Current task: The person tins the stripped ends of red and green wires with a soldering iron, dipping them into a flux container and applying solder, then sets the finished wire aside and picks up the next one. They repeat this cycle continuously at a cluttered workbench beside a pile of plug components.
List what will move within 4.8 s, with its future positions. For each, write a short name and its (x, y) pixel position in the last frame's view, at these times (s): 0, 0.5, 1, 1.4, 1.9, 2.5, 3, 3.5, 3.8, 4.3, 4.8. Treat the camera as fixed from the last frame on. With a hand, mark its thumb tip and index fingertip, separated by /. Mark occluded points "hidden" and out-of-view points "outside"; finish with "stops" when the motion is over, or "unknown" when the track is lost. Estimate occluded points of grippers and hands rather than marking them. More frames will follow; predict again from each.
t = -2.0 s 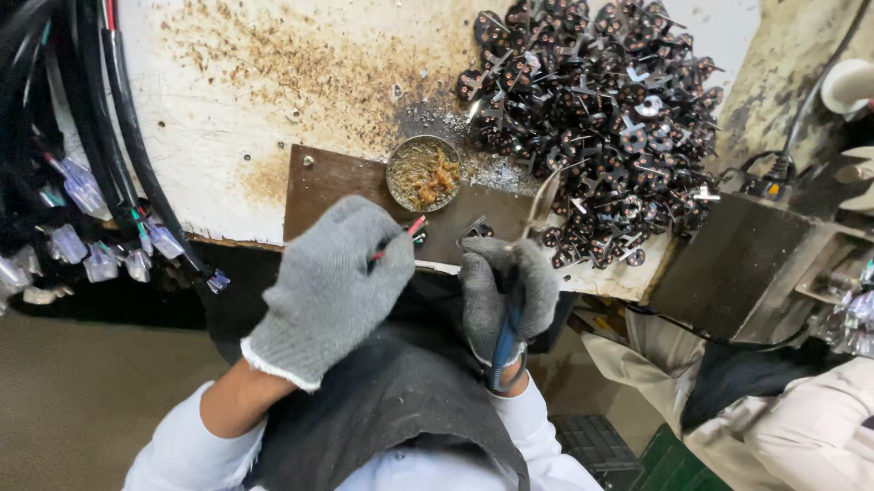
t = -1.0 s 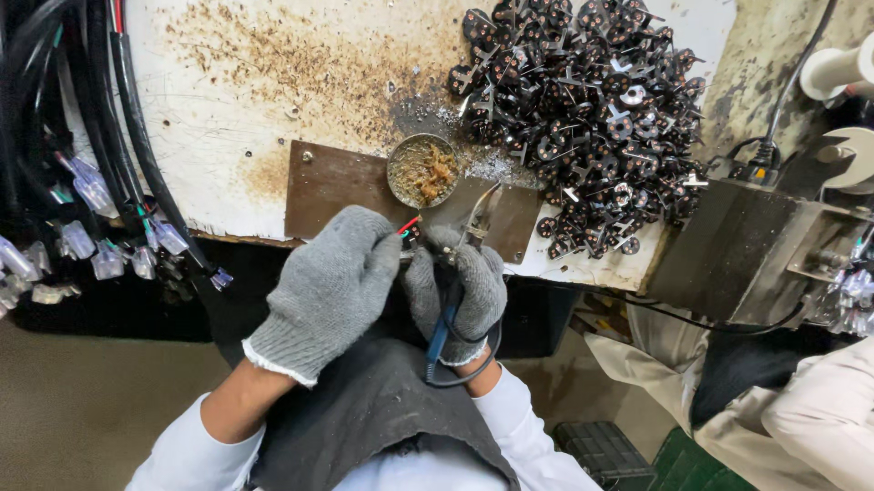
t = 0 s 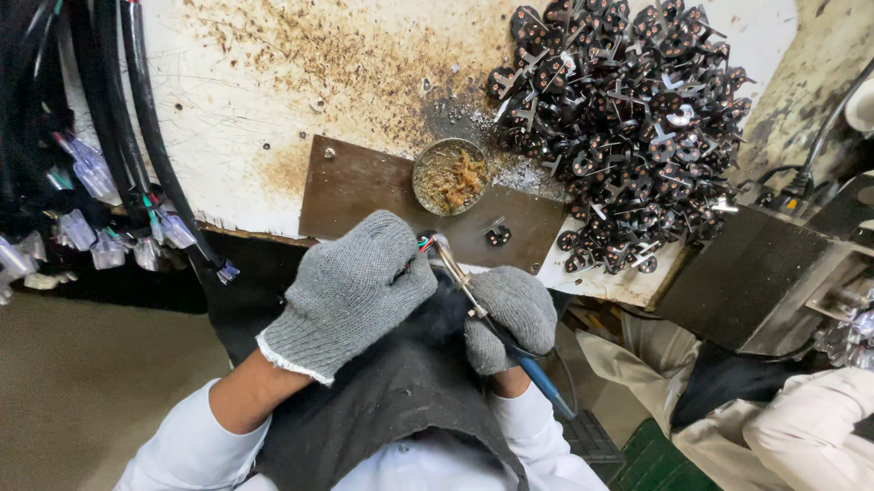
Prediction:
blue-handled soldering iron: (500, 331) (555, 263) (528, 310) (535, 312) (524, 325) (474, 329) (474, 329) (549, 300) (577, 303) (507, 278) (540, 263)
right hand: (474, 297)/(478, 282) (524, 252)/(507, 253) (486, 287)/(490, 275) (499, 296)/(500, 280) (478, 317)/(482, 297) (445, 324)/(462, 296) (444, 320)/(456, 298) (495, 284)/(503, 278) (555, 277)/(582, 264) (491, 237)/(498, 225) (517, 225)/(537, 214)

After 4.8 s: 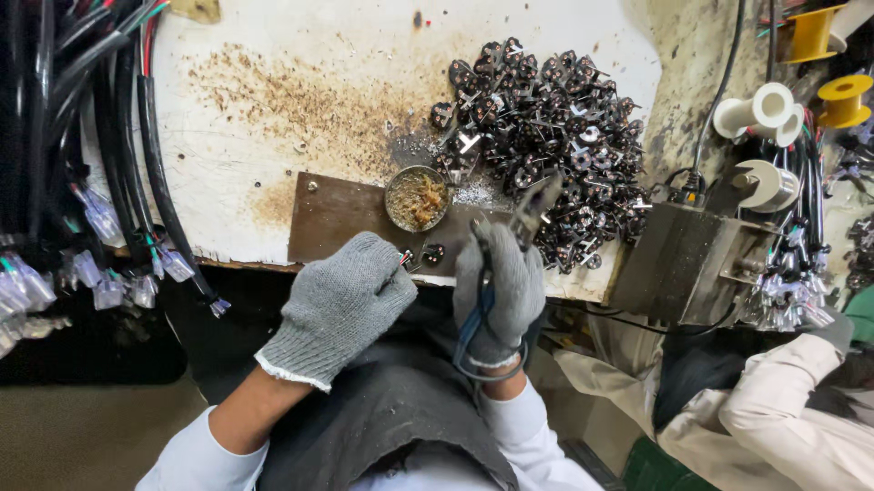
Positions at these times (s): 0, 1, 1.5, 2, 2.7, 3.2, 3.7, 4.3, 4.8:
blue-handled soldering iron: (498, 269) (457, 285) (461, 300) (471, 283) (512, 311) (509, 305) (566, 300) (497, 313) (490, 310)
black cable with red and green wires: (392, 273) (342, 283) (269, 398) hidden hidden hidden hidden hidden hidden
black cable with red and green wires: hidden hidden hidden hidden (88, 107) (226, 159) (378, 327) (416, 316) (411, 332)
round black plug insert: (407, 258) (366, 260) (296, 299) hidden hidden hidden hidden hidden hidden
round black plug insert: hidden (474, 256) (467, 246) (460, 236) stops
left hand: (403, 275)/(388, 272) (357, 276)/(337, 276) (272, 384)/(281, 357) outside (159, 171)/(134, 174) (202, 270)/(202, 226) (384, 331)/(386, 318) (420, 325)/(418, 312) (424, 338)/(420, 320)
right hand: (474, 240)/(489, 227) (444, 272)/(445, 249) (435, 280)/(445, 256) (464, 249)/(472, 226) (479, 280)/(495, 264) (482, 287)/(496, 268) (535, 294)/(563, 267) (443, 325)/(490, 275) (439, 324)/(473, 273)

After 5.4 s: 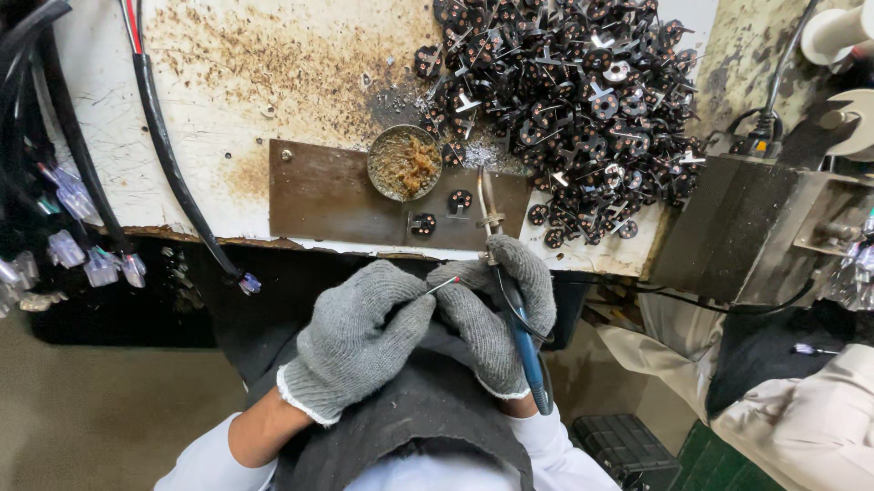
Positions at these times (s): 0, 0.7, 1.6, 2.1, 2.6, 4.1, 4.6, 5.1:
blue-handled soldering iron: (508, 289) (506, 292) (502, 272) (450, 276) (508, 306) (479, 318) (487, 310) (630, 318)
black cable with red and green wires: (414, 299) (400, 270) (348, 212) (347, 244) (393, 251) (400, 256) (400, 254) (401, 247)
round black plug insert: (423, 224) (423, 224) (423, 224) (415, 229) (405, 230) stops
left hand: (428, 306)/(420, 293) (411, 270)/(404, 258) (389, 195)/(379, 208) (368, 223)/(361, 220) (406, 264)/(393, 251) (412, 280)/(394, 267) (412, 278)/(395, 261) (413, 273)/(393, 258)
right hand: (451, 298)/(495, 245) (447, 296)/(495, 260) (464, 261)/(501, 244) (426, 247)/(437, 225) (478, 298)/(477, 274) (457, 308)/(463, 286) (445, 315)/(448, 285) (607, 315)/(615, 297)

